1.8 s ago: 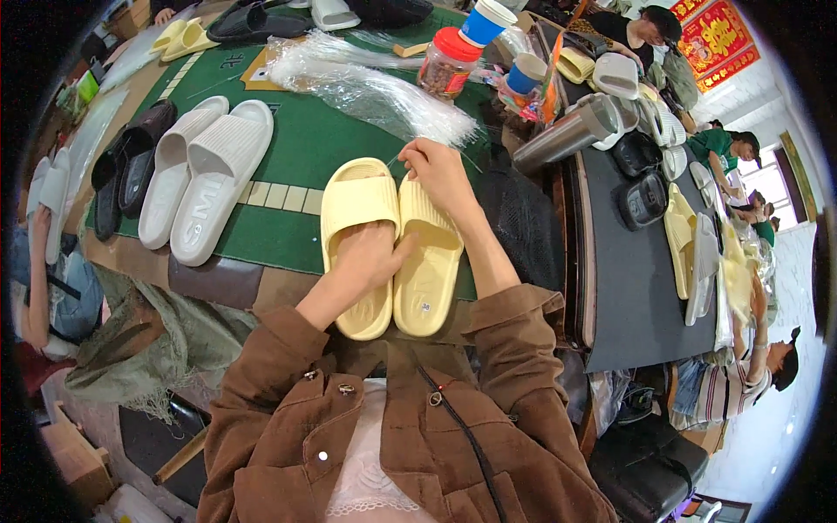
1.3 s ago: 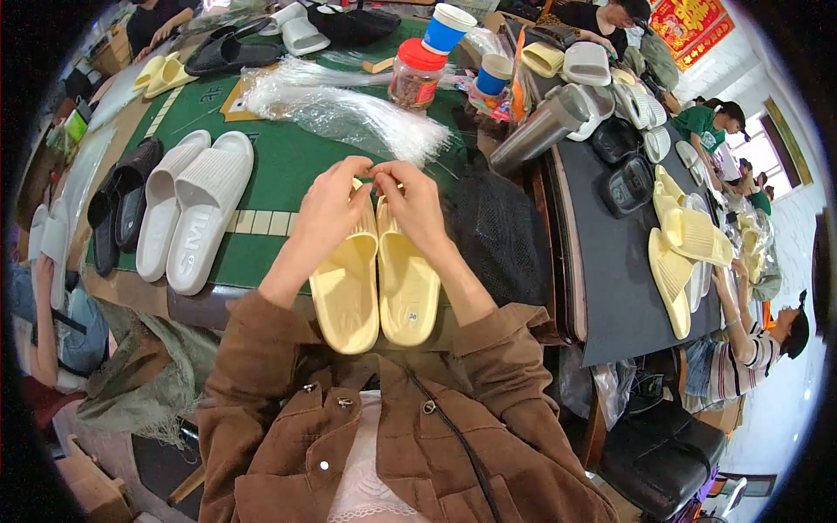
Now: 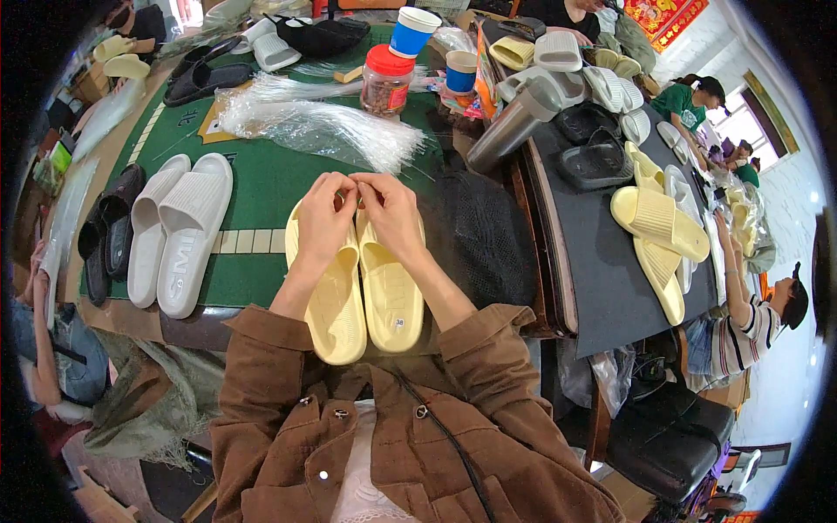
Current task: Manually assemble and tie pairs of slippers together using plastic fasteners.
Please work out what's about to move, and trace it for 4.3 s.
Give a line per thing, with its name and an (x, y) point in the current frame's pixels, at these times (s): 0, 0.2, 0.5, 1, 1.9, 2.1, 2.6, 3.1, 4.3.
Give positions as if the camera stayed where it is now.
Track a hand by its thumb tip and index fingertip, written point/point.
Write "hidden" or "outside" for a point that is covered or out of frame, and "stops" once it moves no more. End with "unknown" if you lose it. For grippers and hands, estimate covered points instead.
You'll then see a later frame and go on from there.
pale yellow left-foot slipper: (660, 222) (660, 222) (660, 222) (660, 222) (660, 222) (660, 222) (660, 222) (660, 222) (619, 264)
pale yellow right-foot slipper: (659, 272) (659, 272) (659, 272) (659, 272) (659, 272) (659, 272) (659, 272) (659, 272) (635, 232)
thin clear plastic fastener: (356, 186) (355, 185) (356, 184) (354, 183) (360, 177) (358, 179) (444, 219) hidden hidden
left hand: (352, 189)/(349, 187) (352, 189)/(350, 185) (355, 193)/(351, 189) (352, 189)/(351, 186) (347, 190)/(349, 183) (345, 189)/(347, 179) (343, 191)/(346, 175) (344, 193)/(347, 180) (335, 266)/(342, 241)
right hand: (362, 185)/(356, 176) (363, 186)/(355, 177) (364, 186)/(354, 175) (359, 184)/(353, 175) (385, 166)/(370, 163) (399, 160)/(382, 166) (630, 249)/(607, 245) (662, 260)/(685, 258) (637, 274)/(657, 249)

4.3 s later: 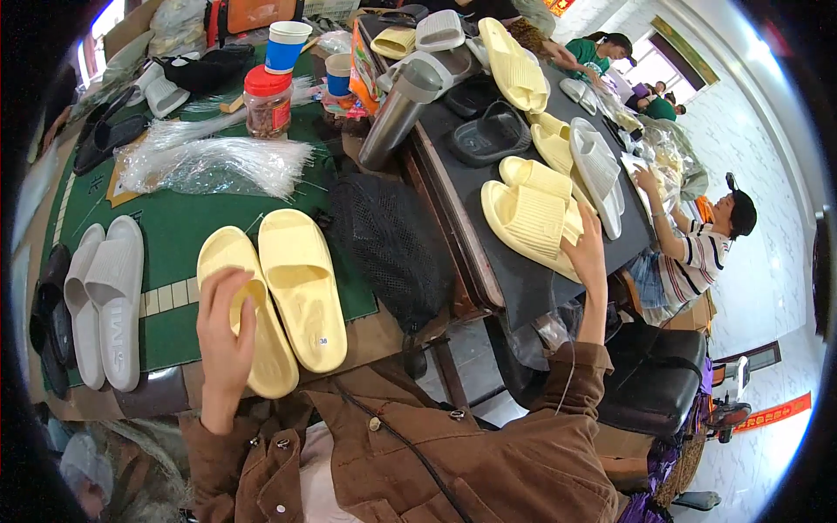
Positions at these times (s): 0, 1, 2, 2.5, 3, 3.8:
pale yellow left-foot slipper: (247, 311) (152, 299) (102, 312) stops
pale yellow right-foot slipper: (301, 288) (207, 286) (137, 291) stops
pale yellow left-foot slipper: (534, 229) (523, 229) (234, 269) (234, 274) (235, 285) (236, 301)
pale yellow right-foot slipper: (549, 191) (555, 204) (303, 264) (295, 268) (296, 280) (299, 297)
left hand: (246, 303)/(247, 276) (188, 310)/(184, 281) (176, 302)/(164, 273) (260, 249)/(236, 213) (267, 272)/(265, 232) (271, 291)/(268, 251)
right hand: (562, 231)/(578, 202) (542, 225)/(558, 232) (275, 268)/(285, 263) (330, 250)/(310, 233) outside (292, 169)/(285, 173)

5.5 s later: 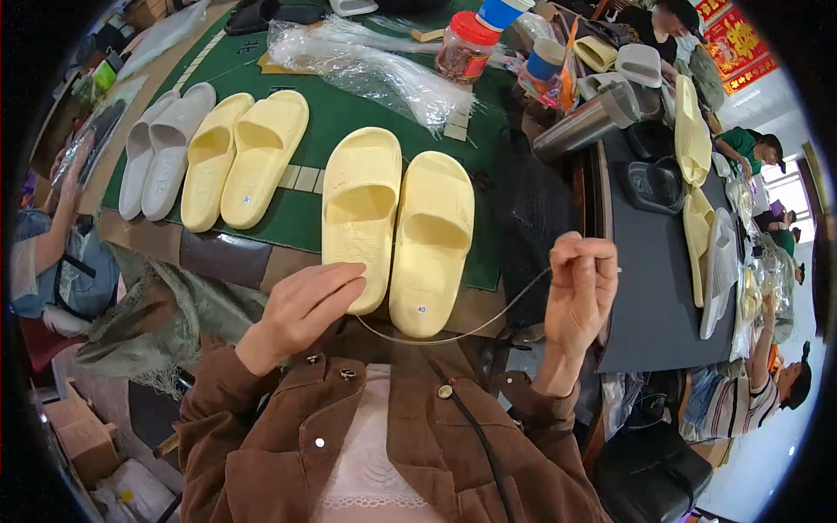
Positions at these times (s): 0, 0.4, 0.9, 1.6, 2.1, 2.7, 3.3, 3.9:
thin clear plastic fastener: (454, 337) (424, 355) (403, 281) (402, 251) (437, 146) (408, 137) (376, 141) (397, 115)
left hand: (340, 295)/(355, 276) (347, 296)/(366, 277) (385, 261)/(368, 200) (404, 261)/(385, 195) (408, 226)/(386, 205) (409, 224)/(387, 196) (411, 225)/(389, 193) (398, 135)/(396, 116)
right hand: (586, 255)/(578, 241) (446, 279)/(447, 239) (427, 236)/(420, 235) (427, 236)/(418, 219) (463, 163)/(458, 153) (415, 129)/(414, 129) (381, 129)/(377, 134) (410, 107)/(399, 107)

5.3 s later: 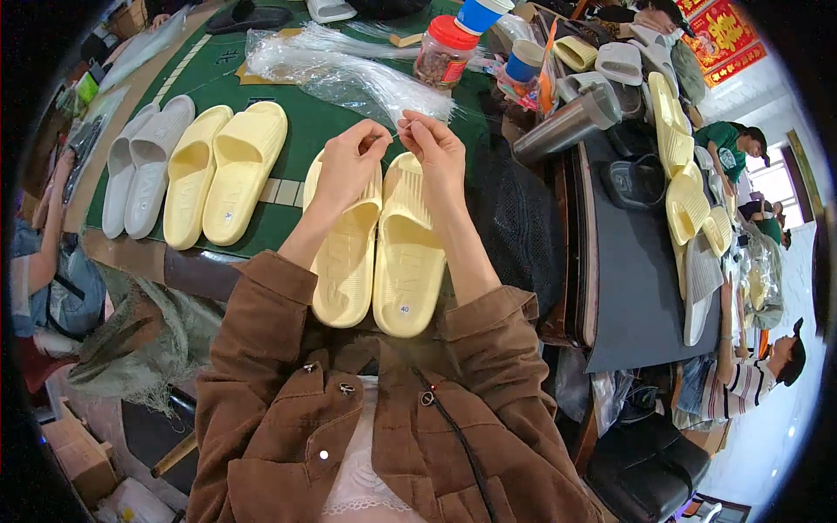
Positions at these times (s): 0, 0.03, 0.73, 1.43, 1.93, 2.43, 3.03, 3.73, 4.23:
light grey left-foot slipper: (701, 281) (701, 281) (701, 281) (701, 281) (694, 293) (669, 319) (633, 306) (641, 322) (638, 312)
light grey right-foot slipper: hidden hidden hidden hidden hidden (695, 326) (695, 326) (666, 340) (673, 335)
left hand: (384, 138)/(384, 139) (384, 138)/(384, 140) (387, 143)/(390, 126) (377, 146)/(384, 139) (380, 147)/(387, 141) (382, 147)/(387, 143) (381, 147)/(385, 142) (379, 146)/(385, 142) (383, 206)/(396, 185)
right hand: (413, 122)/(405, 113) (414, 122)/(406, 113) (443, 116)/(426, 116) (707, 290)/(705, 283) (689, 295)/(686, 299) (664, 340)/(666, 333) (619, 325)/(619, 328) (651, 363)/(679, 368) (666, 327)/(675, 307)

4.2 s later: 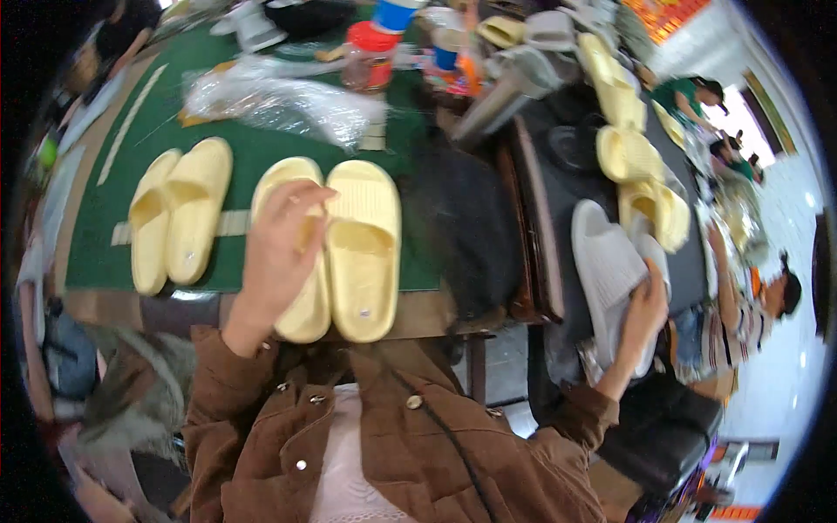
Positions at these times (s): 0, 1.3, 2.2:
pale yellow left-foot slipper: (290, 248) (105, 227) (108, 219)
pale yellow right-foot slipper: (362, 248) (142, 205) (141, 208)
light grey left-foot slipper: (607, 273) (446, 245) (268, 251)
light grey right-foot slipper: (653, 290) (540, 235) (347, 224)
left hand: (321, 219)/(328, 197) (134, 222)/(125, 198) (231, 249)/(250, 204)
right hand: (644, 283)/(650, 262) (542, 242)/(550, 196) (351, 251)/(350, 190)

